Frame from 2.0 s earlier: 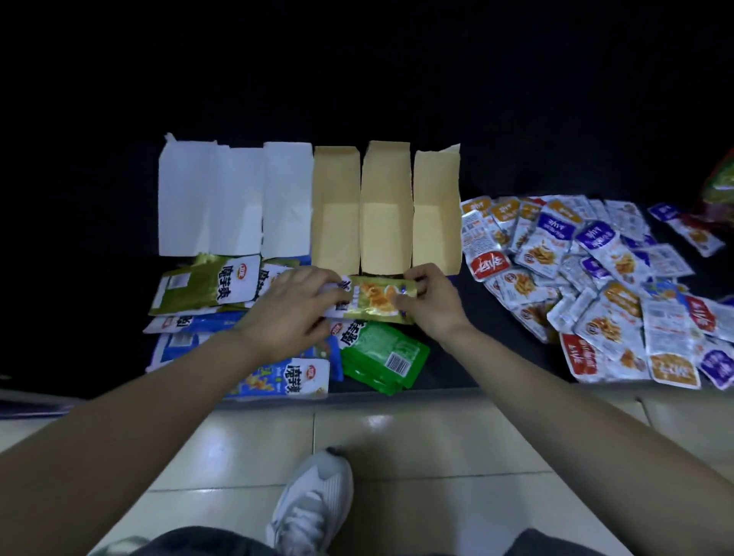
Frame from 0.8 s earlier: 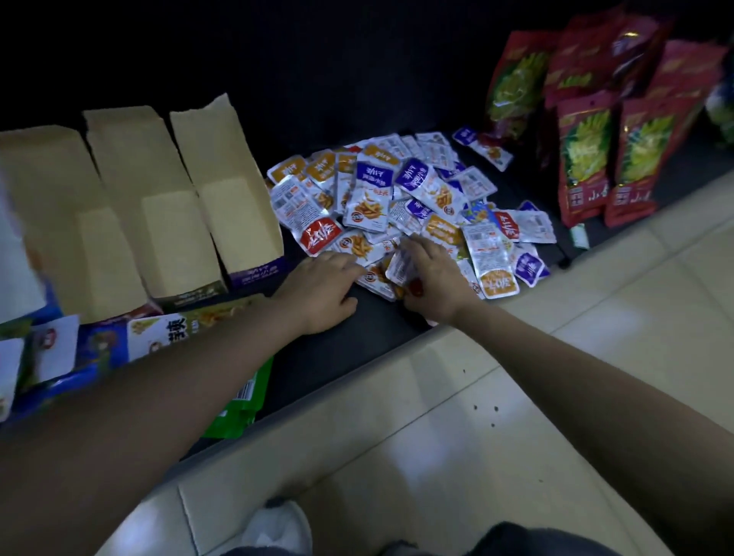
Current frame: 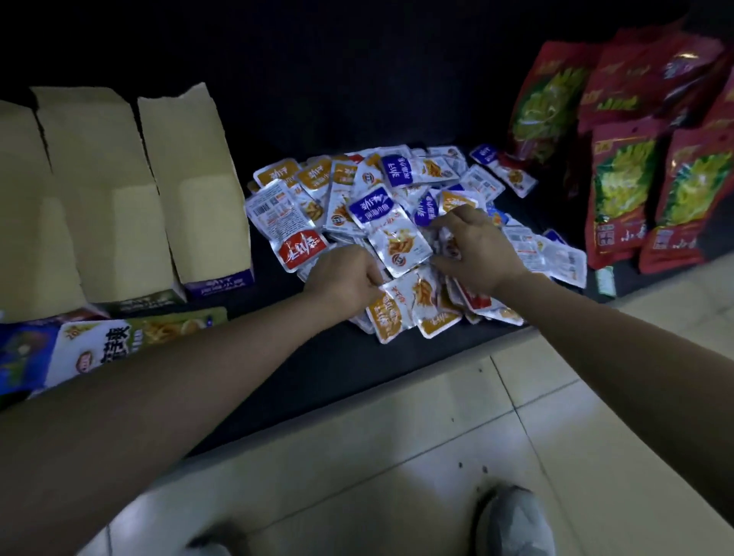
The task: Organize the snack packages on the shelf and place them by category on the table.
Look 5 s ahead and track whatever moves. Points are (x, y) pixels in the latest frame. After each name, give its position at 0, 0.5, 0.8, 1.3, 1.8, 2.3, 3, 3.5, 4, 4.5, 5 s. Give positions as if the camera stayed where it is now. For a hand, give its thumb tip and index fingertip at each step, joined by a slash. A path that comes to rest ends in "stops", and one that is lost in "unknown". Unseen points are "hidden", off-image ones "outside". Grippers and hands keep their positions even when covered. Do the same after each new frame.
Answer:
yellow and white konjac snack packet: hidden hidden hidden hidden hidden (523, 222) (524, 198) (389, 228) (428, 238) (425, 243) (448, 245)
blue and white konjac snack packet: hidden hidden hidden hidden hidden hidden (532, 229) (532, 229) (509, 217) (505, 215) (554, 186)
white fish snack sachet with red top: hidden hidden hidden hidden (530, 243) (526, 267) (519, 271) stops
left hand: (380, 286)/(380, 281) (372, 243)/(366, 252) (362, 252)/(367, 255) (452, 277)/(478, 249) (443, 283)/(439, 267) (491, 285)/(500, 258) (478, 199)/(473, 226) (381, 222)/(380, 224) (425, 222)/(412, 231) (421, 234)/(414, 240) (432, 228)/(434, 232)
right hand: (436, 260)/(437, 227) (454, 313)/(432, 218) (474, 269)/(467, 205) (498, 305)/(510, 241) (526, 267)/(536, 238) (545, 243)/(527, 240) (548, 193)/(527, 186) (427, 216)/(421, 197) (504, 238)/(514, 222) (513, 233)/(509, 227) (582, 186)/(577, 190)

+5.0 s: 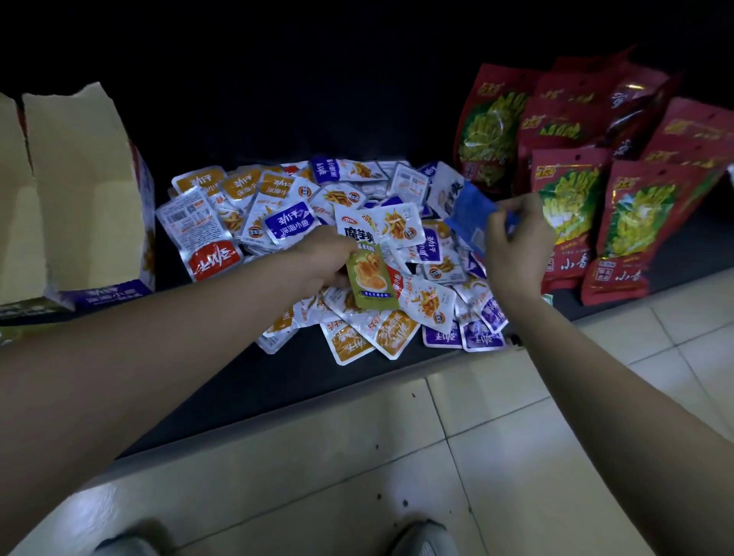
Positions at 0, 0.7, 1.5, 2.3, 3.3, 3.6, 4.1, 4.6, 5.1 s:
yellow and white konjac snack packet: (368, 264) (104, 344) (27, 347) (112, 340) (76, 325) stops
blue and white konjac snack packet: (468, 210) (222, 246) outside outside outside stops
silver fish snack sachet with red end: (198, 234) (198, 234) (198, 234) (198, 234) (241, 293) (243, 312) (238, 326) (237, 331) (240, 342)
left hand: (354, 245)/(352, 250) (175, 199)/(189, 251) outside (56, 323)/(70, 308) (262, 336)/(243, 280) (266, 316)/(258, 253) (258, 280)/(245, 246) (271, 260)/(272, 224) (311, 324)/(323, 252)
right hand: (501, 211)/(498, 215) (233, 264)/(230, 232) outside (133, 261)/(119, 220) (321, 312)/(297, 257) (352, 291)/(341, 257) (326, 274)/(336, 244) (316, 254)/(307, 220) (331, 270)/(336, 236)

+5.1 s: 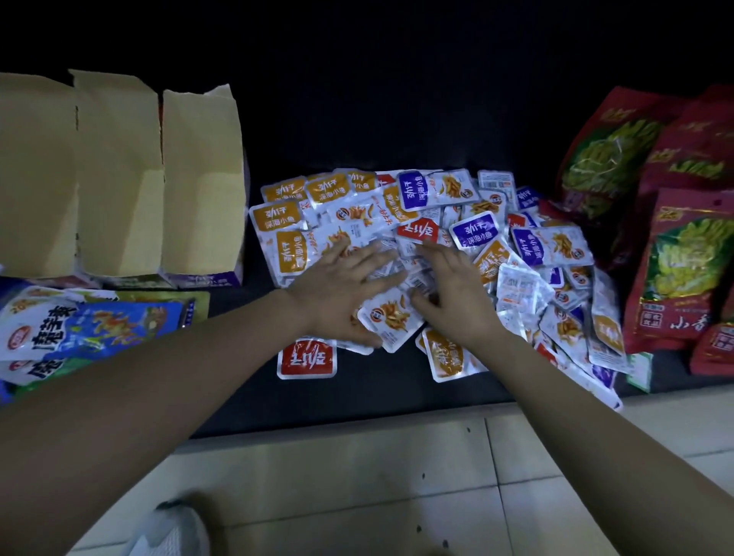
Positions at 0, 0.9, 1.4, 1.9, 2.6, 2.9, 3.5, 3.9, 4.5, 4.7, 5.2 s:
silver fish snack sachet with red end: (310, 344) (316, 288) (322, 271) hidden hidden hidden hidden hidden hidden hidden hidden
silver fish snack sachet with orange end: hidden hidden (382, 180) (347, 199) (270, 195) (270, 195) (270, 195) (270, 195) hidden hidden hidden
white fish snack sachet with red top: (579, 414) (579, 414) (579, 414) (579, 414) (579, 414) (579, 414) (599, 433) (572, 404) (437, 274) (382, 227) (337, 195)
white fish snack sachet with orange top: hidden hidden (411, 301) (411, 301) (421, 303) (396, 297) (369, 332) stops
white fish snack sachet with purple top: hidden hidden hidden hidden hidden hidden hidden hidden (267, 168) (268, 192) (271, 193)
white fish snack sachet with orange top: hidden hidden (465, 354) (465, 354) (465, 354) (467, 346) (451, 295) (430, 280) (301, 196) (329, 198) hidden
left hand: (382, 339)/(403, 268) (293, 285)/(314, 260) (300, 293)/(291, 261) (272, 268)/(277, 237) (390, 322)/(427, 288) (465, 376)/(446, 295) (444, 312)/(426, 284) (430, 302)/(418, 289) (296, 209)/(253, 160) (300, 236)/(295, 194) (371, 367)/(397, 322)
right hand: (410, 288)/(418, 253) (393, 278)/(392, 257) (410, 184)/(413, 222) (358, 202)/(358, 205) (463, 312)/(455, 265) (497, 349)/(511, 275) (498, 344)/(526, 283) (519, 398)/(544, 337) (427, 259)/(440, 245) (389, 245)/(403, 214) (440, 277)/(434, 247)

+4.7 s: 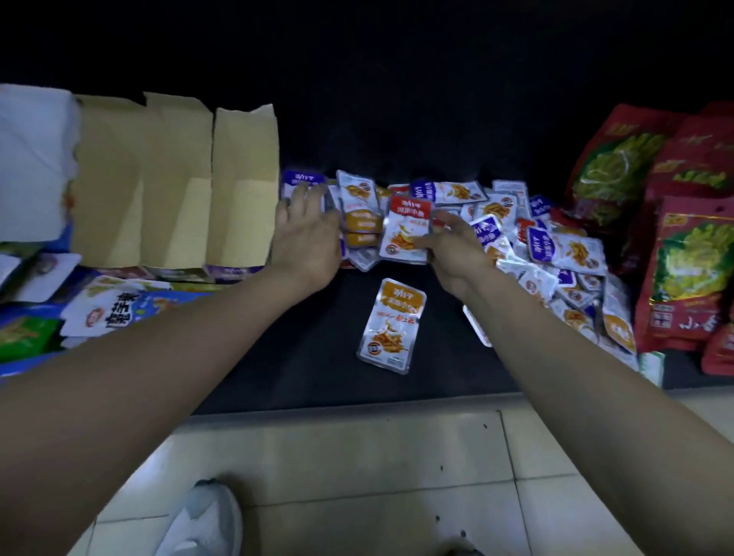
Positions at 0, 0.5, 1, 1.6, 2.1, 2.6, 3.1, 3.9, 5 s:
white fish snack sachet with red top: (407, 228) (374, 200) stops
white fish snack sachet with orange top: (392, 326) (397, 326) (379, 292) hidden hidden hidden hidden hidden hidden
left hand: (333, 237)/(329, 199) (396, 355)/(419, 317) (413, 267)/(433, 239) (422, 250)/(417, 237) (440, 276)/(424, 265) (442, 260)/(423, 244) (431, 264)/(432, 228) (465, 288)/(466, 245) (537, 330)/(524, 276)
right hand: (412, 245)/(425, 219) (459, 276)/(454, 248) (463, 283)/(481, 242) (444, 287)/(449, 264) (469, 263)/(464, 249) (479, 240)/(482, 220) (480, 246)/(473, 230) (504, 276)/(529, 262) (564, 322)/(606, 298)

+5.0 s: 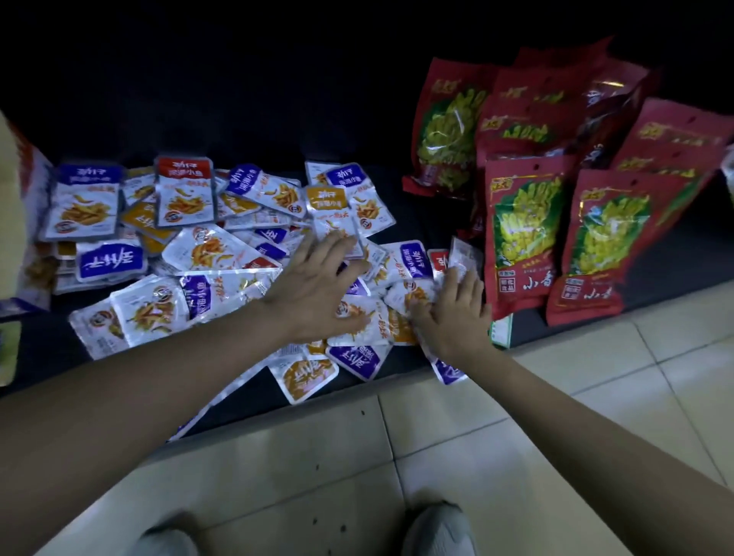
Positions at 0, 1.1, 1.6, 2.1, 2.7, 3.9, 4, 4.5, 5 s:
white fish snack sachet with purple top: hidden hidden (207, 387) (211, 341) (201, 324) (158, 332) (161, 332) (121, 342) (65, 358)
white fish snack sachet with purple top: hidden hidden hidden hidden hidden (267, 297) (254, 291) (149, 321) (89, 339)
left hand: (372, 315)/(367, 257) (318, 327)/(316, 264) (240, 333)/(211, 267) (175, 366)/(149, 295) (142, 361)/(127, 315) (158, 330)/(137, 299) (158, 328)/(139, 300) (143, 321)/(123, 299) (83, 328)/(50, 307)
right hand: (414, 298)/(455, 265) (401, 322)/(405, 267) (272, 314)/(263, 230) (241, 311)/(221, 233) (219, 330)/(217, 282) (256, 319)/(265, 266) (238, 285)/(249, 251) (190, 285)/(181, 273) (167, 345)/(190, 309)

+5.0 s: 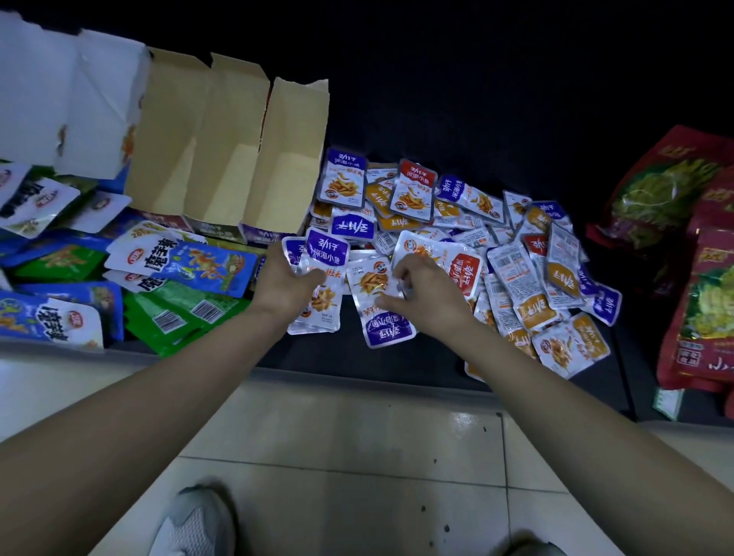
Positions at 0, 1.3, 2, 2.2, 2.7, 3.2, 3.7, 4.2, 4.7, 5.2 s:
white fish snack sachet with purple top: (309, 288) (351, 311) (315, 301) (330, 301) (315, 300) (321, 292) (311, 296) (304, 305) (310, 306) (325, 310)
white fish snack sachet with purple top: (322, 280) (366, 307) (324, 292) (342, 291) (327, 291) (332, 282) hidden hidden hidden hidden
white fish snack sachet with purple top: (380, 300) (388, 298) (333, 286) (343, 290) (330, 293) (337, 289) hidden hidden hidden hidden
white fish snack sachet with purple top: hidden hidden (374, 266) (385, 269) (380, 280) (368, 277) (332, 291) (328, 303) (332, 307) (340, 311)
white fish snack sachet with purple top: hidden hidden hidden hidden hidden hidden (394, 260) (394, 259) (416, 291) (375, 314)
left hand: (325, 270)/(305, 247) (380, 300)/(378, 281) (321, 281)/(308, 274) (339, 285)/(327, 273) (318, 284)/(310, 272) (326, 282)/(290, 239) (327, 280)/(318, 260) (320, 292)/(304, 266) (329, 293)/(317, 264) (344, 301)/(336, 265)
right hand: (374, 303)/(393, 281) (402, 279)/(399, 262) (403, 264)/(393, 264) (361, 305)/(352, 284) (366, 280)/(385, 266) (368, 276)/(379, 255) (339, 290)/(336, 262) (395, 257)/(395, 259) (432, 272)/(437, 240) (379, 277)/(382, 263)

